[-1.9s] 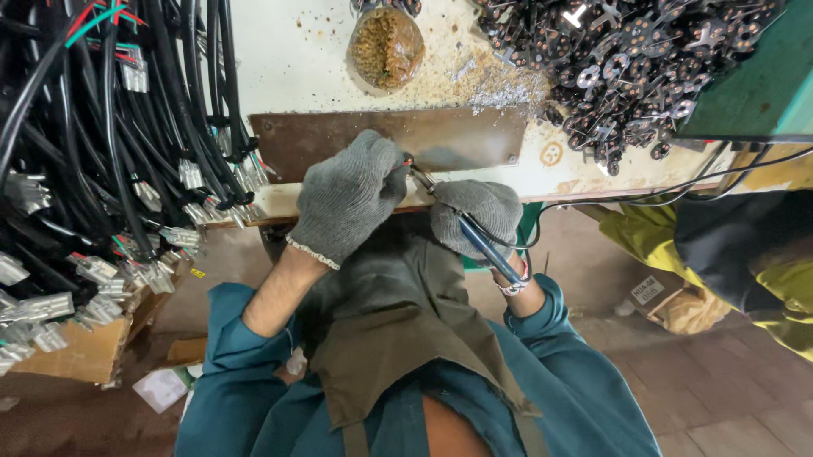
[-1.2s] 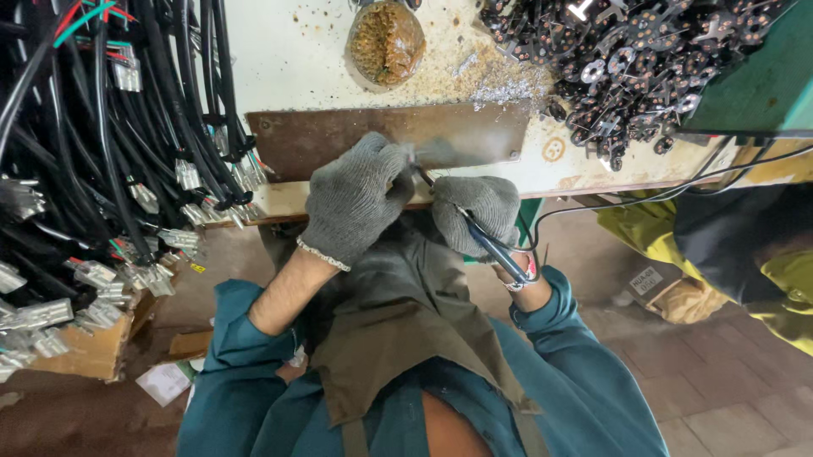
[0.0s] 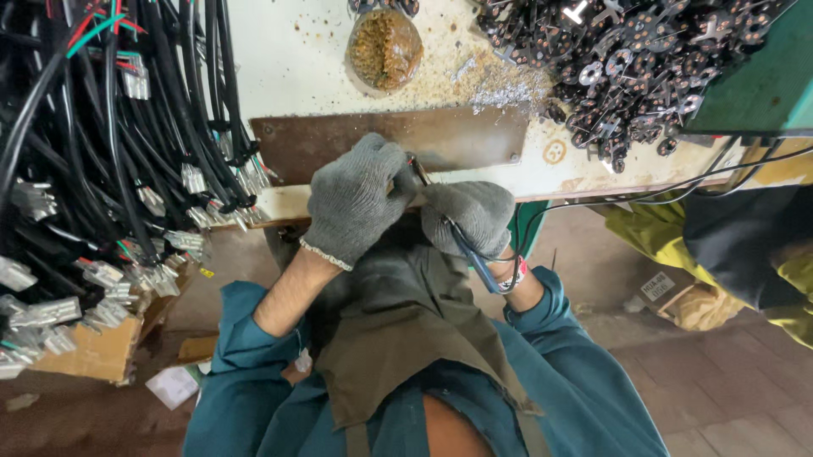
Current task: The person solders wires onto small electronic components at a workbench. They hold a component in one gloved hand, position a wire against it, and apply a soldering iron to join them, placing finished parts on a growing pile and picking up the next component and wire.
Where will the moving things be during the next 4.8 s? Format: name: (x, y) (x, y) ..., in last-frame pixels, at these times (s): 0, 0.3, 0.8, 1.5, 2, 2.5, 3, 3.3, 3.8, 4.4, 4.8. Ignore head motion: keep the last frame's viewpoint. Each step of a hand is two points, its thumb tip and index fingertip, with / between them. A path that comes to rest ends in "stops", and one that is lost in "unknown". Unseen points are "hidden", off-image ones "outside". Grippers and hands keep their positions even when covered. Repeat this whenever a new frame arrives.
blue-handled soldering iron: (457, 236) (462, 236) (505, 221) (503, 94) (464, 194) (438, 200) (536, 227) (522, 236) (461, 184) (488, 185) (484, 187)
black cable with red and green wires: (391, 185) (394, 186) (392, 184) (360, 178) (362, 166) (359, 172) (368, 176) hidden hidden hidden (366, 202)
small round black contact plate: (410, 159) (410, 162) (410, 159) (381, 154) (381, 147) (380, 153) (387, 156) (414, 164) (413, 165) (412, 165) (405, 193)
small round black contact plate: hidden hidden hidden hidden (438, 158) (433, 148) (428, 137) stops
left hand: (406, 177)/(398, 172) (405, 179)/(397, 171) (406, 172)/(399, 172) (375, 170)/(367, 174) (377, 160)/(368, 162) (372, 159)/(367, 165) (379, 162)/(373, 167) (405, 168)/(397, 171) (415, 193)/(400, 178) (408, 177)/(399, 176) (366, 213)/(364, 185)
right hand: (431, 199)/(427, 194) (437, 203)/(437, 198) (458, 192)/(465, 187) (482, 48)/(507, 28) (428, 173)/(460, 148) (439, 184)/(425, 159) (471, 189)/(488, 166) (479, 196)/(497, 181) (420, 168)/(453, 150) (447, 167)/(464, 155) (439, 163)/(482, 149)

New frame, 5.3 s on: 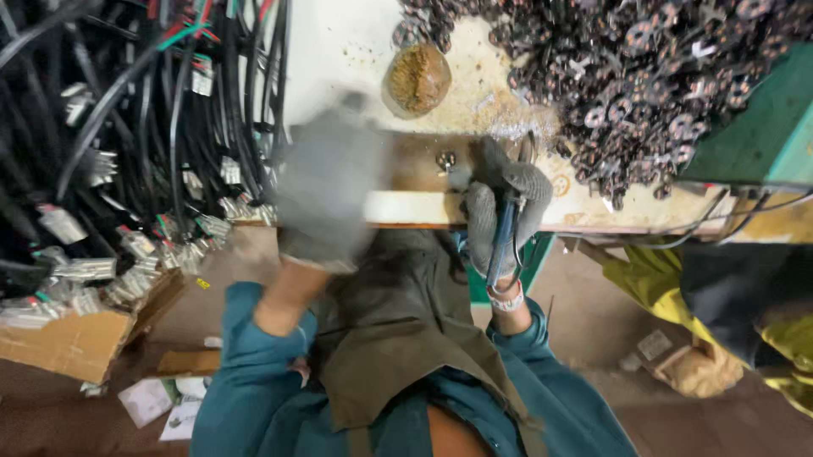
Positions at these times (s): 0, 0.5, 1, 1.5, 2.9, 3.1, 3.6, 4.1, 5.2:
blue-handled soldering iron: (511, 206) (496, 204) (520, 243) (478, 256) (471, 230) (478, 230) (490, 222) (473, 212) (475, 253)
black cable with red and green wires: (328, 183) (259, 131) (161, 58) hidden hidden hidden hidden hidden hidden
small round black contact plate: (446, 161) (446, 161) (446, 161) (446, 161) (446, 161) (446, 161) (446, 161) (442, 164) (423, 176)
black cable with red and green wires: hidden hidden hidden (403, 233) (388, 226) (380, 227) (393, 222) (370, 114) (306, 235)
left hand: (363, 124)/(346, 80) (257, 67)/(236, 77) (268, 141)/(273, 120) (398, 251)/(402, 241) (404, 225)/(399, 216) (401, 227)/(403, 217) (420, 226)/(414, 219) (398, 107)/(383, 102) (410, 197)/(409, 185)
right hand: (479, 189)/(511, 176) (478, 184)/(482, 176) (486, 190)/(484, 181) (440, 221)/(456, 210) (417, 230)/(446, 205) (422, 230)/(454, 201) (444, 214)/(485, 194) (434, 188)/(472, 182) (454, 228)/(457, 216)

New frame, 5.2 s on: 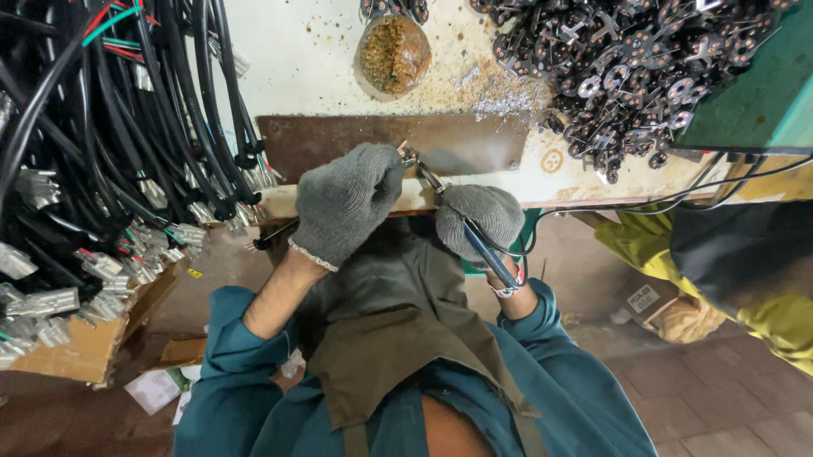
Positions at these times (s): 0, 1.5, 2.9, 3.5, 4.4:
blue-handled soldering iron: (467, 228) (461, 232) (457, 232) (510, 235) (416, 226)
left hand: (397, 177)/(395, 165) (403, 171)/(396, 168) (403, 173)/(395, 169) (402, 162)/(397, 161) (405, 163)/(389, 160)
right hand: (445, 204)/(446, 192) (433, 207)/(440, 199) (435, 210)/(441, 202) (487, 209)/(481, 210) (408, 210)/(406, 200)

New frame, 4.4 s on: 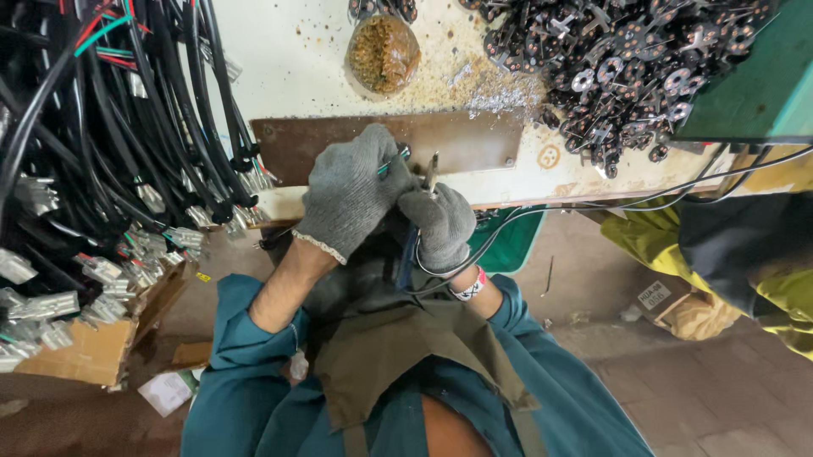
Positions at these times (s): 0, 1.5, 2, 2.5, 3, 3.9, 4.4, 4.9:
blue-handled soldering iron: (417, 226) (483, 205) (485, 203) (452, 199) (456, 192) (463, 226) (456, 237) (457, 228)
small round black contact plate: (404, 151) (391, 147) (338, 97) (409, 163) stops
black cable with red and green wires: (287, 232) (380, 189) (335, 149) (276, 221) (290, 227) stops
left hand: (403, 163)/(387, 161) (393, 176)/(389, 168) (362, 138)/(356, 134) (389, 190)/(392, 180) (399, 170)/(394, 158) (397, 168)/(394, 159) (402, 178)/(397, 164) (403, 165)/(395, 162)
right hand: (409, 210)/(406, 200) (437, 184)/(470, 172) (434, 177)/(448, 178) (413, 186)/(434, 173) (407, 182)/(439, 161) (439, 210)/(443, 197) (427, 220)/(434, 206) (436, 205)/(440, 197)

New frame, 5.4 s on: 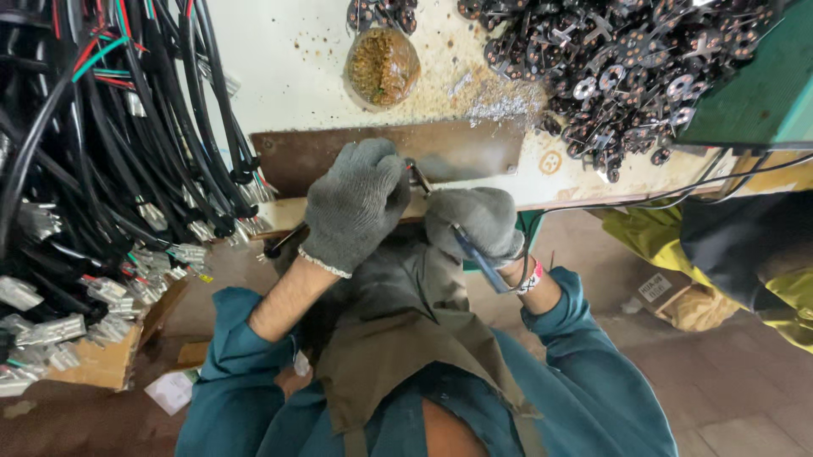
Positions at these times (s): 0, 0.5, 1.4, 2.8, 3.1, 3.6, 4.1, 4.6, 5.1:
blue-handled soldering iron: (460, 236) (460, 228) (529, 247) (438, 212) (512, 208) (458, 186) (507, 173) (508, 181) (481, 198)
small round black contact plate: (410, 164) (410, 161) (409, 159) (408, 161) (403, 162) (397, 174) hidden hidden hidden
black cable with red and green wires: (295, 232) (296, 230) (295, 230) (293, 232) (289, 233) (348, 190) hidden hidden hidden
black cable with red and green wires: hidden hidden hidden hidden hidden hidden hidden (374, 190) (353, 221)
left hand: (404, 176)/(395, 170) (402, 173)/(394, 167) (401, 167)/(396, 165) (398, 163)/(392, 164) (397, 171)/(391, 163) (362, 193)/(351, 166) (340, 91)/(311, 61) (344, 219)/(347, 195) (382, 211)/(378, 204)
right hand: (439, 218)/(441, 210) (430, 208)/(440, 199) (489, 177)/(495, 183) (436, 190)/(438, 169) (474, 171)/(474, 165) (418, 162)/(457, 141) (473, 149)/(508, 136) (470, 164)/(483, 161) (441, 196)/(462, 176)

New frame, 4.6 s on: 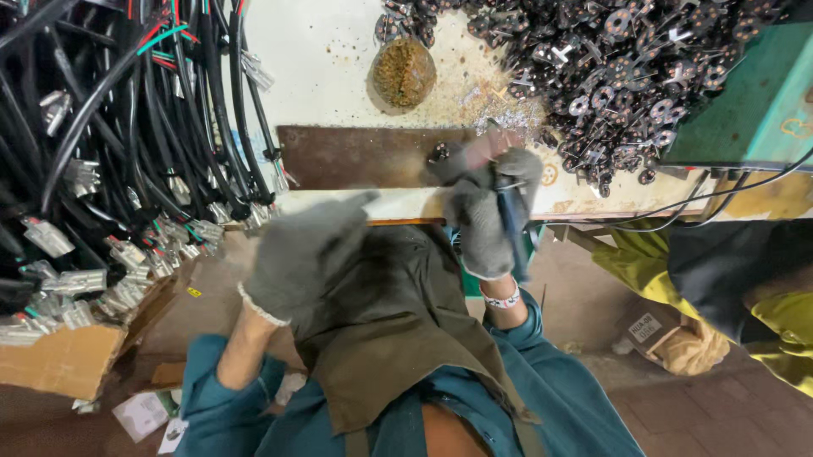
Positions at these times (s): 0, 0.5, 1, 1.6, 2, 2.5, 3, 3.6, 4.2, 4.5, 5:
blue-handled soldering iron: (506, 201) (480, 215) (470, 222) (477, 227) (479, 219) (482, 201) (480, 226) (466, 241) (468, 238) stops
small round black contact plate: (440, 154) (440, 154) (440, 154) (440, 154) (440, 154) (436, 162) (413, 169) stops
black cable with red and green wires: (381, 197) (358, 228) (370, 224) (373, 229) (381, 214) (350, 150) (296, 234) stops
left hand: (351, 222)/(355, 200) (387, 219)/(383, 213) (393, 218)/(390, 205) (399, 227)/(398, 220) (404, 211)/(398, 206) (377, 131)/(364, 134) (403, 181)/(396, 181) (407, 184)/(395, 181) (410, 186)/(403, 180) (411, 187)/(404, 181) (413, 192)/(407, 180)
right hand: (470, 182)/(483, 181) (442, 212)/(462, 193) (418, 218)/(452, 198) (423, 224)/(465, 197) (433, 211)/(452, 189) (429, 179)/(470, 167) (433, 223)/(461, 189) (441, 224)/(445, 208) (451, 224)/(447, 214) (455, 227)/(451, 209) (436, 218)/(443, 205)

